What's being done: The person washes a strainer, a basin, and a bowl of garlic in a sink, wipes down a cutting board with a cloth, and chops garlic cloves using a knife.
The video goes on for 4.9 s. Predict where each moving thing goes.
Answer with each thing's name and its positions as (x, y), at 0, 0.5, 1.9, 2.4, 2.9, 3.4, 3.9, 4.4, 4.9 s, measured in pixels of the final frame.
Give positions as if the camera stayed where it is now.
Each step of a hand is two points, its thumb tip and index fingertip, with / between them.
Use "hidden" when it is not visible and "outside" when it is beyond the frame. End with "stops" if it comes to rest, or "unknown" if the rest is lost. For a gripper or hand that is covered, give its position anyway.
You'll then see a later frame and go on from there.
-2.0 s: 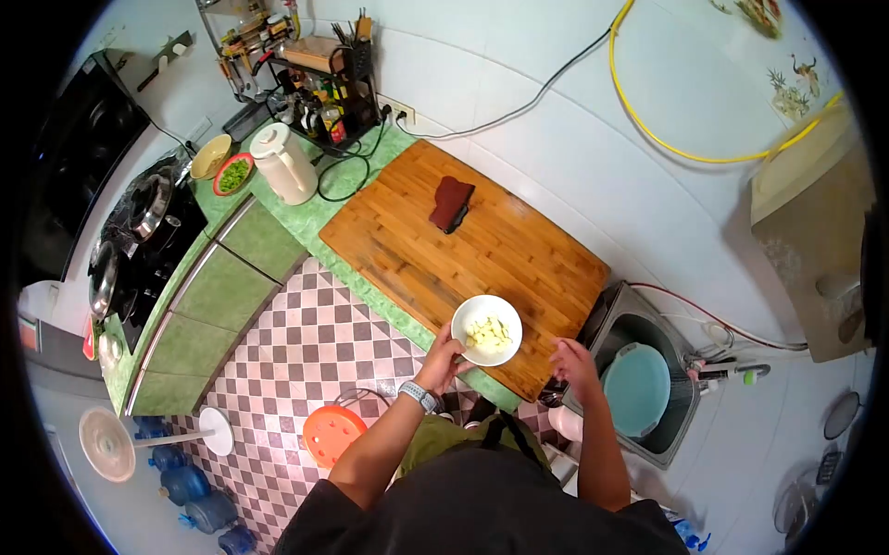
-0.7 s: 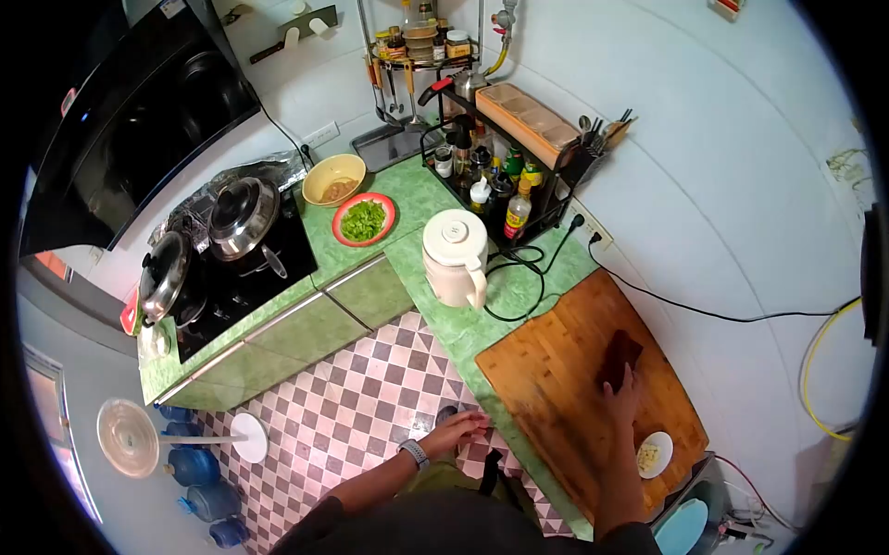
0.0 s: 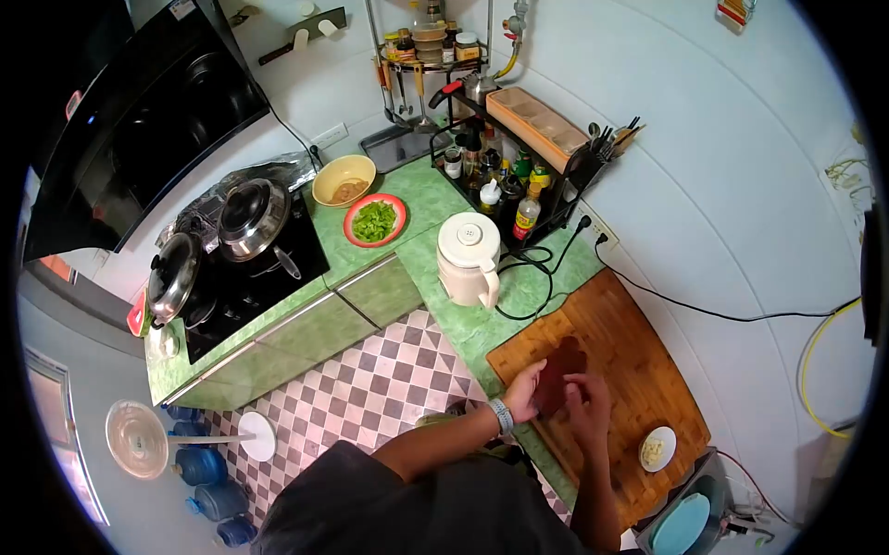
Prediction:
dark red cloth: (560, 376) (571, 373) (623, 369) stops
yellow basin of diced meat: (343, 180) (343, 180) (343, 180) (343, 180) (341, 180) (316, 169) (291, 190) (232, 235) (249, 258)
left hand: (547, 359)/(566, 362) (557, 383)/(563, 374) (263, 409)/(270, 407) (277, 402)/(282, 399) (304, 445)/(306, 441) (287, 448)/(291, 445) (264, 464)/(271, 464) (265, 441)/(271, 439) (266, 424)/(272, 423)
right hand: (564, 388)/(571, 378) (568, 392)/(589, 367) (282, 221)/(279, 222) (379, 183)/(387, 187) (378, 183)/(379, 184) (352, 174)/(352, 179) (347, 207)/(344, 218) (301, 252)/(306, 264) (306, 301)/(312, 293)

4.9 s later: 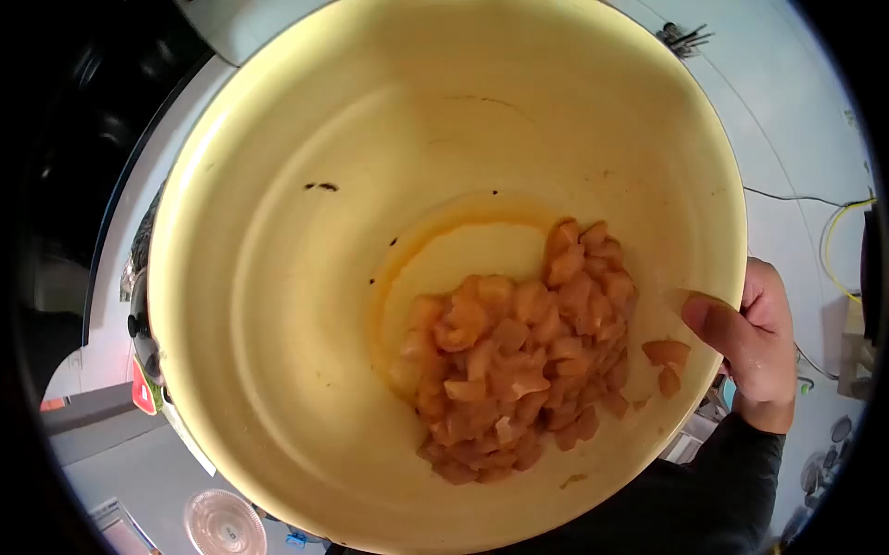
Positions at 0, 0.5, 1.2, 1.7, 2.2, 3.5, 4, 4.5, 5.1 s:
yellow basin of diced meat: (447, 271) (687, 172) (744, 195) (675, 213) (668, 198) stops
steel cleaver: hidden hidden outside outside outside outside outside outside (525, 177)
left hand: (355, 436)/(358, 431) (386, 420)/(387, 413) (379, 396)/(381, 389) (379, 401)/(380, 397) (405, 435)/(402, 428) unknown
right hand: (693, 307)/(667, 288) (749, 240)/(739, 240) (751, 250)/(746, 256) (679, 254)/(675, 262) (662, 228)/(659, 228) unknown

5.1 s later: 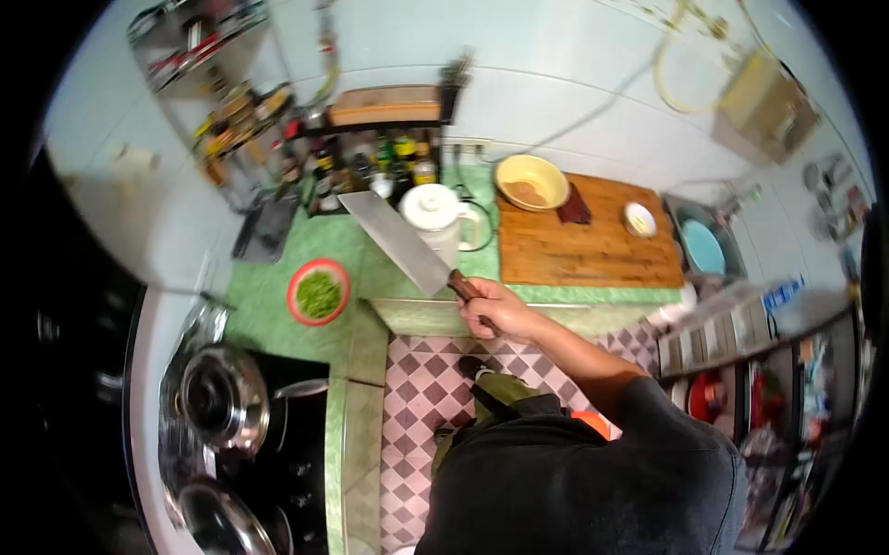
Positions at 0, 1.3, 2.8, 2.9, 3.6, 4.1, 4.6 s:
steel cleaver: (411, 253) (767, 245) (706, 240) (697, 236) (659, 286) (649, 283) (638, 283)
single peeled garlic clove: hidden hidden (646, 239) (638, 251) (636, 269) (636, 269) (632, 261)
left hand: (405, 508)/(407, 506) (580, 259)/(578, 258) (644, 242)/(643, 238) (636, 256)/(636, 252) (630, 273)/(628, 264) (592, 265)/(591, 260) (607, 271)/(607, 265)
right hand: (468, 311)/(464, 301) (758, 264)/(758, 268) (706, 258)/(706, 260) (704, 257)/(702, 258) (669, 307)/(666, 311) (651, 306)/(655, 309) (648, 306)/(649, 309)

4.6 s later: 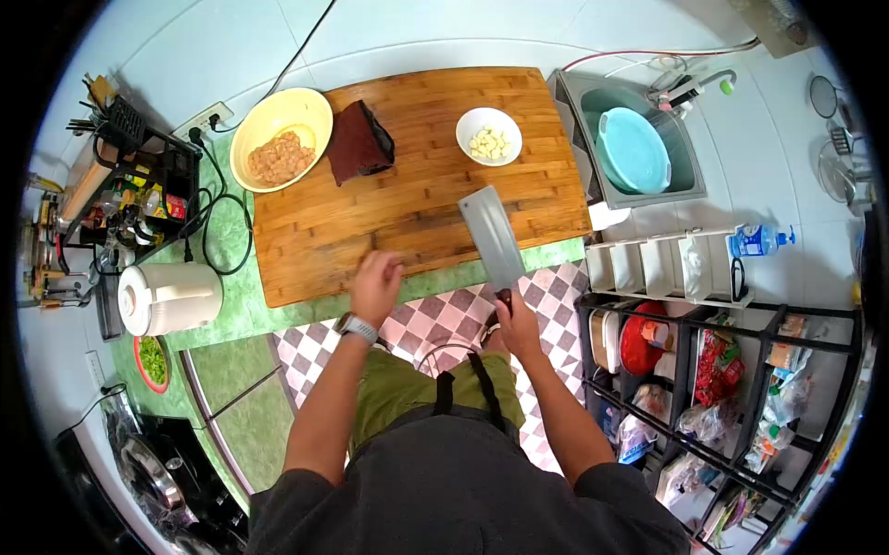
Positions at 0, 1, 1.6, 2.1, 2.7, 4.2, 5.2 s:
steel cleaver: (493, 246) (482, 230) (587, 246) (545, 195) (527, 199) (520, 181) (529, 191)
pile of peeled garlic cloves: (489, 144) (489, 144) (485, 145) (477, 145) (476, 147) (481, 162) (481, 162)
single peeled garlic clove: (465, 222) (450, 194) (438, 200) stops
left hand: (401, 268)/(400, 256) (452, 202)/(451, 184) (470, 142)/(464, 137) (469, 148)/(468, 116) (473, 149)/(491, 113) (484, 140)/(482, 105) (460, 130)/(455, 96)
right hand: (497, 302)/(505, 301) (500, 281)/(490, 296) (592, 292)/(580, 304) (554, 246)/(560, 249) (528, 249)/(539, 253) (517, 237)/(528, 241) (531, 251)/(541, 250)

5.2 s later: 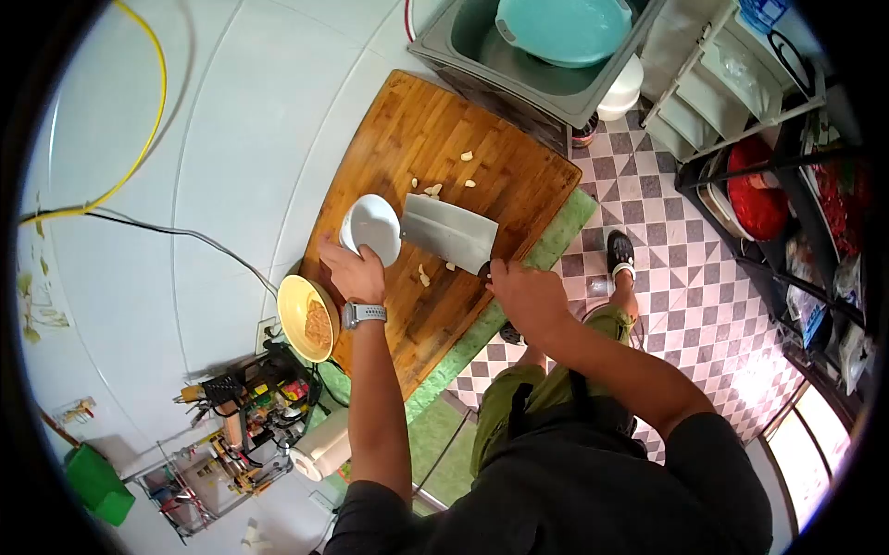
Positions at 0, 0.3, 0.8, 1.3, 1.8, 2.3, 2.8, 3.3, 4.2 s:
small white bowl: (371, 230) (351, 227) (344, 238) stops
steel cleaver: (451, 236) (480, 229) (496, 222) (504, 250) (505, 272) (483, 276) (460, 279) (509, 231) (515, 232)
left hand: (358, 248)/(327, 234) (344, 249)/(340, 243) (409, 274)/(396, 269) (460, 284)/(437, 271) (427, 344)/(408, 336) (446, 284)/(424, 275) (404, 301)/(392, 293) (462, 260)/(454, 246) (483, 244)/(463, 228)
right hand: (501, 287)/(511, 277) (516, 276)/(528, 276) (538, 265)/(535, 285) (548, 305)/(555, 295) (536, 325)/(546, 320) (528, 309)/(529, 326) (509, 316)/(516, 331) (553, 284)/(560, 291) (560, 276)/(557, 293)

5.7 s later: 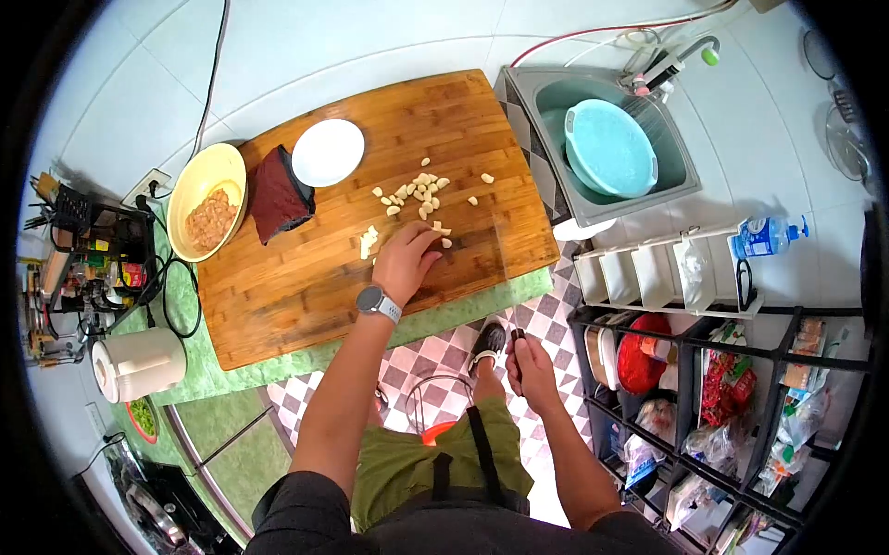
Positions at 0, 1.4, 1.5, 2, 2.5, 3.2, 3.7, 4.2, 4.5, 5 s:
steel cleaver: (504, 280) (465, 261) (461, 263) (476, 254) (460, 269) (504, 265) (521, 254) (402, 273) (449, 259) (509, 255)
left hand: (433, 251)/(435, 237) (365, 285)/(368, 275) (363, 287)/(365, 275) (350, 293)/(352, 281) (338, 300)/(339, 289) (419, 290)/(423, 276) (425, 246)/(426, 235) (307, 248)/(306, 238) (360, 240)/(357, 218) (408, 227)/(406, 207)
right hand: (520, 340)/(509, 353) (473, 326)/(490, 323) (469, 327)/(486, 326) (477, 329)/(489, 325) (471, 337)/(485, 333) (515, 322)/(501, 336) (546, 305)/(524, 324) (428, 329)/(422, 350) (471, 318)/(463, 337) (533, 316)/(517, 335)

